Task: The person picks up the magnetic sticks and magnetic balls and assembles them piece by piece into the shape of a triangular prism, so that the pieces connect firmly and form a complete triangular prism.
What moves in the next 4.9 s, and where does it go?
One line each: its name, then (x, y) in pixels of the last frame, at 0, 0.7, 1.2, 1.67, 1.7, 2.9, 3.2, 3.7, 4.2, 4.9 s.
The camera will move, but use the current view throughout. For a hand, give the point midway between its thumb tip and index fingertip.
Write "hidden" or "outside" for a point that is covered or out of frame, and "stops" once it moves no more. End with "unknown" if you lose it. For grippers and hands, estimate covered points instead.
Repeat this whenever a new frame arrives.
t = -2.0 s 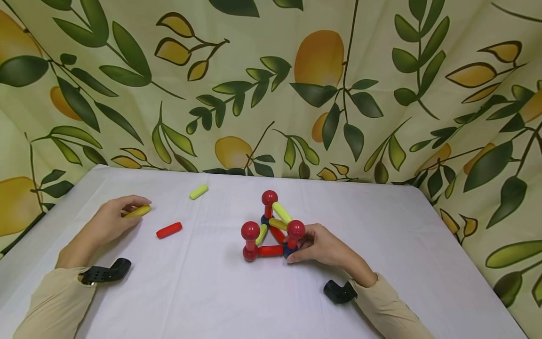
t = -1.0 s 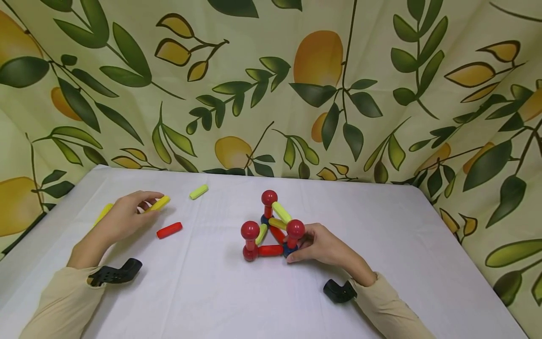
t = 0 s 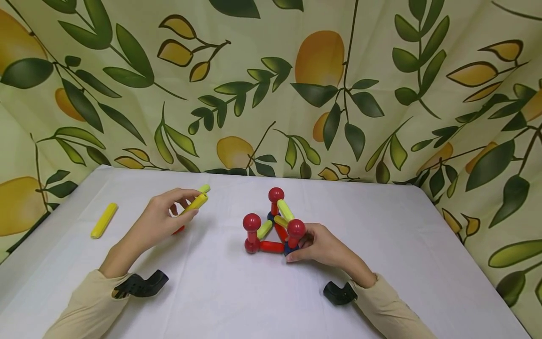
long yellow magnetic stick: (192, 207) (213, 212) (228, 218) (241, 230) (243, 231) (272, 256) (271, 251) (271, 243) (272, 238) (273, 238)
left hand: (199, 204) (216, 208) (231, 216) (245, 226) (247, 227) (274, 251) (273, 247) (271, 242) (272, 241) (263, 245)

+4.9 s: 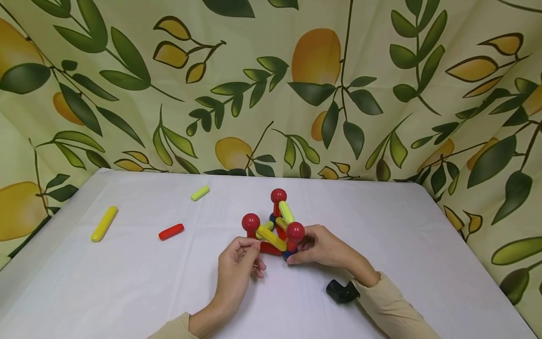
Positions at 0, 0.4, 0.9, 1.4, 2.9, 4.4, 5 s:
short red magnetic stick: (171, 232) (171, 232) (171, 232) (171, 232) (171, 232) (189, 220) (203, 216)
left hand: (262, 246) (256, 241) (237, 227) (218, 209) (195, 223) (197, 224) (209, 219)

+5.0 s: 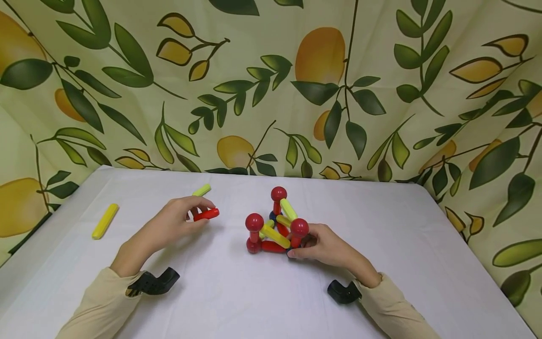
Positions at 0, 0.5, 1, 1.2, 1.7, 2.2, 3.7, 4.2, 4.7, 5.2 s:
long yellow magnetic stick: (275, 236) (275, 236) (275, 236) (275, 236) (275, 236) (275, 236) (278, 238) (293, 236) (298, 233) (298, 233)
short red magnetic stick: (206, 215) (215, 211) (225, 210) (231, 209) (258, 206) (275, 216) (280, 226) (295, 224) (298, 221) (298, 221)
left hand: (211, 218) (220, 215) (229, 214) (236, 212) (263, 210) (281, 221) (272, 218) (265, 210) (259, 206) (236, 200)
right hand: (292, 253) (292, 253) (292, 254) (292, 253) (292, 252) (291, 252) (292, 247) (304, 234) (313, 241) (297, 262)

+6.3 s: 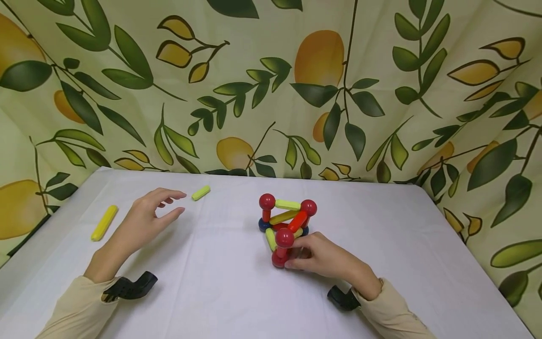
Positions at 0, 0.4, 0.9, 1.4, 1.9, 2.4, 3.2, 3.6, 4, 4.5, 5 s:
long yellow magnetic stick: (297, 233) hidden hidden hidden hidden hidden (297, 217) (299, 217) (299, 217) (297, 217) (294, 218)
short red magnetic stick: (297, 221) (296, 216) (301, 208) (301, 208) (301, 208) (301, 208) (303, 208) (305, 206) (304, 206) (302, 207) (299, 206)
long yellow magnetic stick: (104, 223) (104, 223) (104, 223) (104, 223) (104, 223) (103, 227) (124, 229) (132, 222) (145, 220) (169, 218) (189, 221)
left hand: (184, 205) (168, 199) (150, 197) (134, 199) (121, 211) (118, 215) (133, 226) (141, 222) (156, 219) (176, 216) (195, 218)
right hand: (286, 265) (285, 260) (299, 252) (301, 246) (296, 253) (295, 253) (301, 251) (302, 250) (301, 250) stops

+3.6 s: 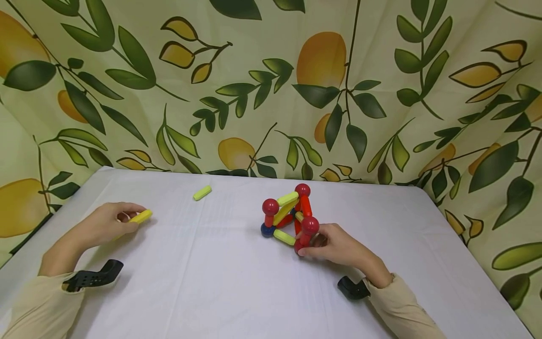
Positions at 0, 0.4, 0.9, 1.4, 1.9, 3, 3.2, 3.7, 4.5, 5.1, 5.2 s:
long yellow magnetic stick: (135, 221) (147, 219) (171, 217) (191, 220) (208, 226) (241, 237) (248, 238) (269, 241) (279, 236) stops
left hand: (143, 221) (157, 219) (177, 216) (196, 218) (215, 223) (245, 236) (252, 238) (271, 240) (281, 236) stops

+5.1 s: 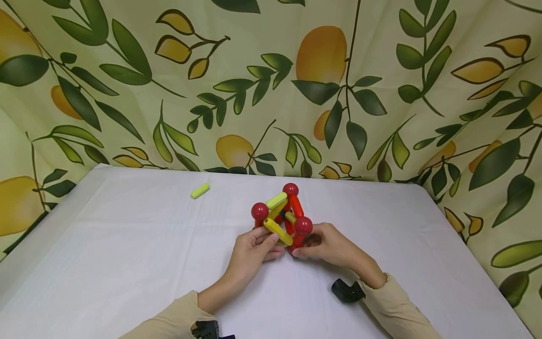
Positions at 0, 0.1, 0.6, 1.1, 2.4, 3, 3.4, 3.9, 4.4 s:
short lime green magnetic stick: (200, 190) (200, 190) (200, 190) (200, 190) hidden (200, 191) (202, 192) (206, 204) (211, 209)
left hand: (282, 234) (281, 234) (280, 237) (269, 243) (209, 192) (198, 195) (200, 199) (204, 210) (212, 212)

